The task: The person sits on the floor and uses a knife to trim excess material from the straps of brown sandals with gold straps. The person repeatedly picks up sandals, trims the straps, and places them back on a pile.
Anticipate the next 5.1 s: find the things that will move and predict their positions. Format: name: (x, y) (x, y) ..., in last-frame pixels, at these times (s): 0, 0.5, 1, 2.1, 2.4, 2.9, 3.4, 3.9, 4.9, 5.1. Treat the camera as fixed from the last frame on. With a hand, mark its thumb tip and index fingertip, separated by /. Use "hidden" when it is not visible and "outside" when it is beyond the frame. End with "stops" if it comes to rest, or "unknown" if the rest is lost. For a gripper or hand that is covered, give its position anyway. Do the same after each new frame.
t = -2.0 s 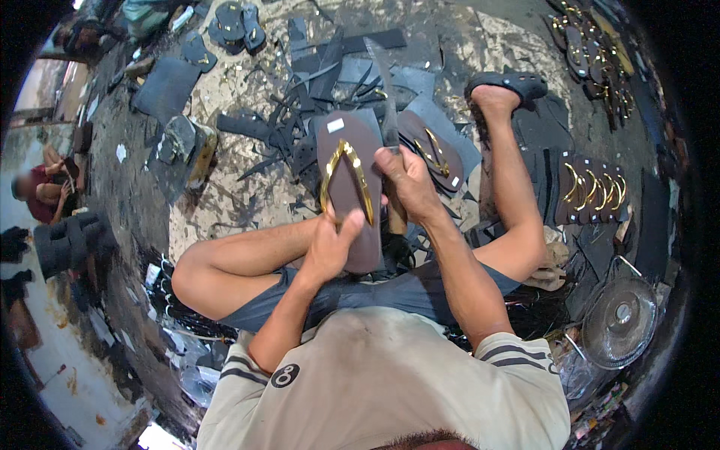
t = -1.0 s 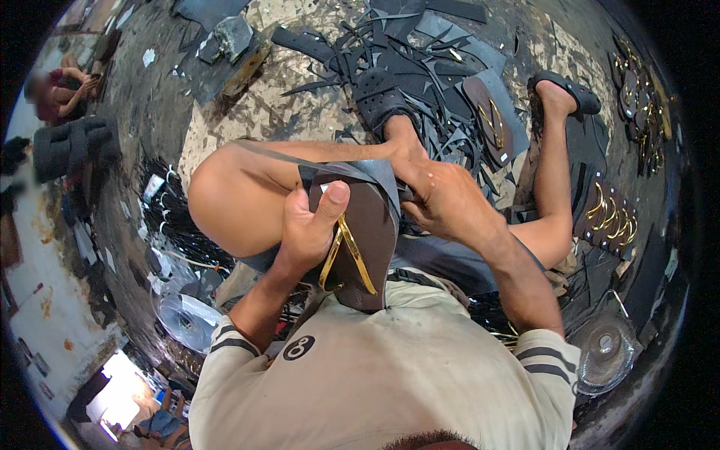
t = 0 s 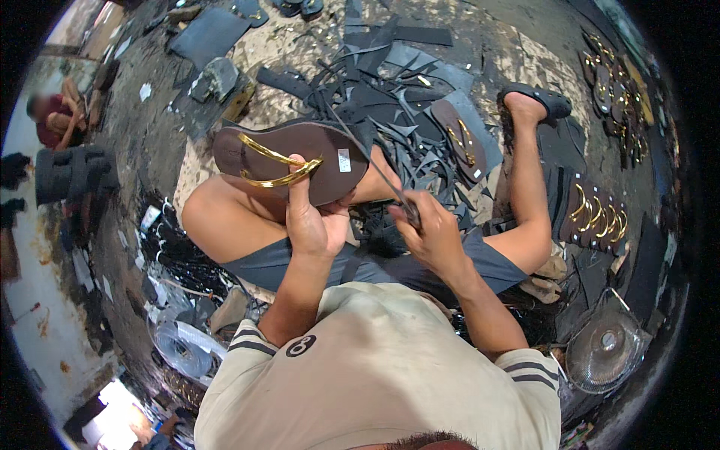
long knife with wooden handle: (377, 169) (361, 193) (338, 128) (284, 193) (223, 133) (348, 115) (321, 196) (424, 89) (350, 143) (497, 138)
brown sandal with gold straps: (292, 164) (282, 186) (277, 195) (288, 216) (282, 205) (324, 220) (314, 257) (340, 221) (292, 183) (441, 100)
left hand: (293, 165)/(314, 151) (286, 197)/(304, 182) (287, 216)/(298, 198) (286, 207)/(298, 201) (292, 207)/(299, 198) (311, 182)/(321, 170) (319, 218)/(324, 212) (311, 172)/(347, 171) (319, 188)/(331, 186) (331, 174)/(348, 170)
right hand: (396, 214)/(405, 196) (377, 214)/(371, 190) (332, 179)/(335, 166) (329, 215)/(313, 189) (272, 154)/(274, 144) (337, 184)/(347, 162) (376, 211)/(357, 189) (393, 133)/(391, 134) (354, 197)/(353, 198) (474, 136)/(464, 137)

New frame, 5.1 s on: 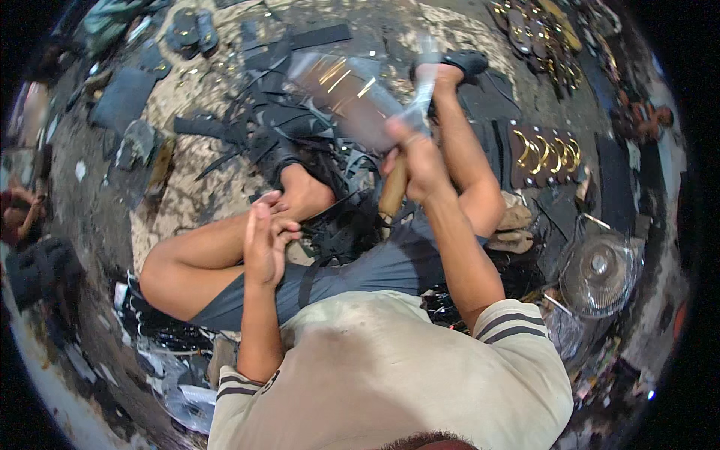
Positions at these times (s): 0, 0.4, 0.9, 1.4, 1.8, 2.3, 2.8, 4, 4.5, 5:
long knife with wooden handle: (414, 118) (385, 137) (363, 127) (278, 203) (237, 181) (180, 149) (239, 228) (308, 215) (290, 226) (240, 238)
brown sandal with gold straps: (378, 127) (377, 123) (240, 177) (228, 227) (232, 242) (253, 251) (245, 202) (270, 240) (272, 280) (276, 289)
left hand: (258, 206)/(276, 196) (290, 188)/(295, 183) (228, 180)/(240, 166) (224, 221)/(224, 212) (240, 245)/(229, 231) (268, 263)/(242, 238) (234, 226)/(228, 187) (231, 210)/(251, 203) (241, 236)/(258, 230) (272, 259)/(280, 250)
right hand: (389, 124)/(380, 128) (391, 149)/(400, 144) (353, 177)/(359, 154) (323, 225)/(314, 205) (275, 219)/(261, 203) (183, 172)/(182, 149) (300, 237)/(277, 200) (301, 234)/(290, 204) (327, 243)/(318, 226) (301, 230)/(286, 214)

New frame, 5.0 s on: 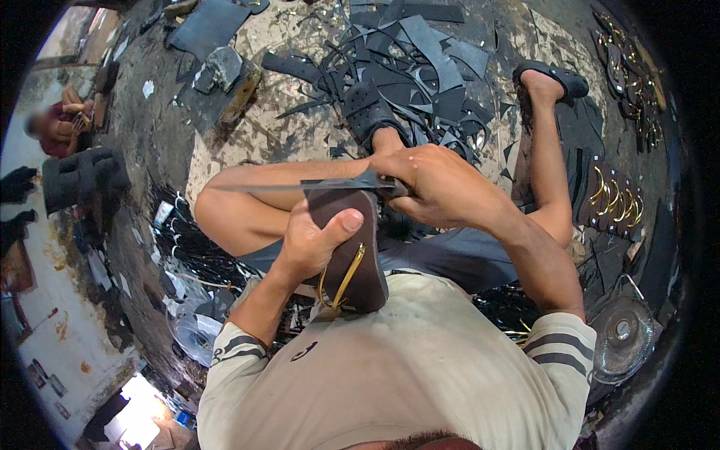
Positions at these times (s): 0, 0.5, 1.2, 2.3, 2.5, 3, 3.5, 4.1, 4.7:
long knife with wooden handle: (324, 186) (493, 85) (379, 174) (296, 159) (314, 46) (373, 99) (359, 187) (309, 184) (477, 97)
brown sandal with gold straps: (348, 247) (338, 176) (295, 179) (296, 175) (358, 177) (356, 202) (346, 244) (346, 250) (341, 130)
left hand: (360, 216)/(365, 208) (322, 154)/(349, 138) (316, 175)/(333, 161) (303, 180)/(310, 167) (361, 198)/(360, 182) (315, 146)/(320, 130) (317, 190)/(318, 178) (345, 210)/(349, 198) (308, 225)/(332, 141)
right hand: (392, 194)/(380, 174) (463, 118)/(455, 117) (394, 192)/(386, 172) (342, 185)/(336, 165) (320, 95)/(320, 80) (373, 179)/(380, 153) (385, 214)/(379, 195) (373, 197)/(358, 186) (446, 147)/(442, 124)

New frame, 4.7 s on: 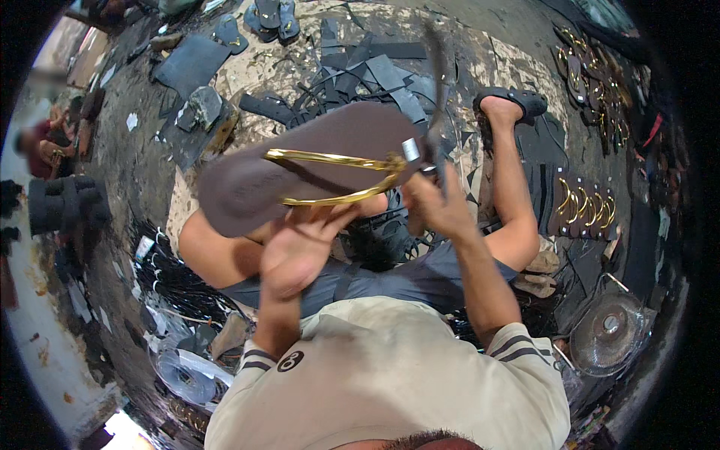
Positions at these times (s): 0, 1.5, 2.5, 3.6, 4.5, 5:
long knife with wooden handle: (435, 129) (326, 156) (538, 192) (528, 182) stops
brown sandal with gold straps: (309, 169) (285, 235) hidden hidden hidden hidden
dark rubber sheet with a row of sandals: (582, 205) (582, 205) (582, 205) (568, 204) (522, 90) (410, 109)
brown sandal with gold straps: (565, 201) (565, 201) (565, 201) (546, 202) (484, 189) (396, 176)
left hand: (283, 252)/(301, 179) (307, 247)/(319, 226) (333, 200)/(334, 195) (333, 201)/(333, 199) (406, 136)/(422, 115) (353, 167)/(338, 155)
right hand: (404, 178)/(401, 158) (334, 219)/(330, 204) (527, 213)/(549, 206) (549, 225)/(543, 233) (591, 142)/(574, 125) (418, 225)/(434, 179)

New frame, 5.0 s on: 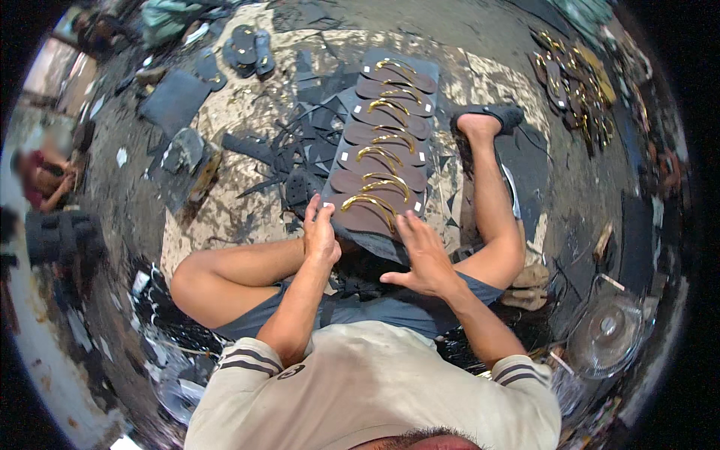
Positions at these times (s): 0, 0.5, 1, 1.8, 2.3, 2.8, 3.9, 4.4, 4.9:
long knife with wooden handle: (511, 193) (511, 193) (511, 193) (511, 193) (511, 193) (511, 193) (532, 240) (445, 257) (398, 236)
dark rubber sheet with a row of sandals: (385, 146) (392, 121) (393, 115) (409, 136) (412, 111) (371, 114) (465, 178) (467, 185) (466, 184)
brown sandal with gold straps: (374, 214) (380, 151) hidden hidden hidden hidden (413, 181) (421, 179) (416, 174)
left hand: (333, 204)/(320, 192) (381, 156)/(367, 156) (376, 127)/(367, 120) (409, 74)/(408, 71) (434, 95)/(433, 77) (254, 133)/(262, 123) (405, 217)/(401, 233) (405, 221)/(402, 239) (400, 216)/(396, 235)
right hand: (398, 258)/(413, 212) (403, 199)/(397, 186) (387, 190)/(388, 149) (396, 146)/(412, 110) (456, 73)/(461, 66) (380, 153)/(381, 148) (529, 252)/(537, 253) (440, 284)/(444, 268) (399, 253)/(404, 246)

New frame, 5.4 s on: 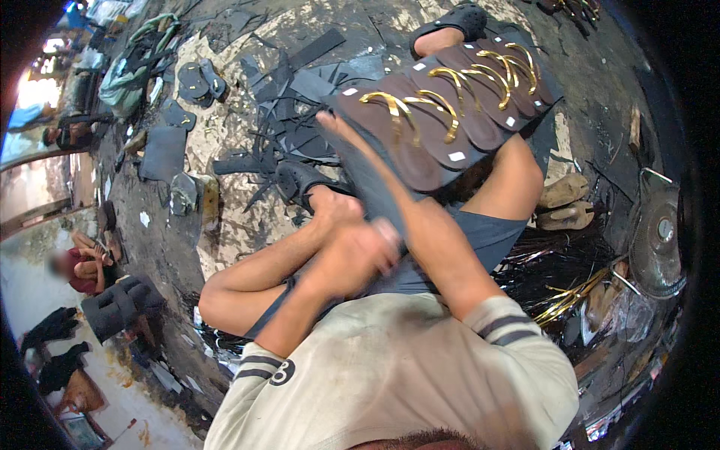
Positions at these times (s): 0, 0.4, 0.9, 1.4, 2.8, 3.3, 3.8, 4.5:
long knife with wooden handle: (380, 166) (374, 138) (476, 152) (430, 197) (298, 173) (328, 250) (257, 260) (322, 212)
dark rubber sheet with a row of sandals: (448, 115) (426, 120) (445, 110) (438, 113) (452, 110) stops
brown sandal with gold straps: (391, 137) (362, 149) (389, 146) (361, 140) (272, 272) (265, 302) (279, 304) (212, 273)
left hand: (391, 242)/(383, 269) (300, 166)/(327, 152) (418, 150)/(393, 157) (363, 133)/(377, 129) (248, 226)/(260, 213) (253, 271)/(254, 257) (275, 278)/(276, 260) (231, 262)/(249, 235)
right hand: (336, 112)/(345, 108) (366, 147)/(357, 142) (467, 193)/(463, 182) (426, 216)/(438, 203) (305, 241)/(304, 213) (355, 265)/(339, 250) (290, 260)/(274, 241) (319, 251)/(316, 230)

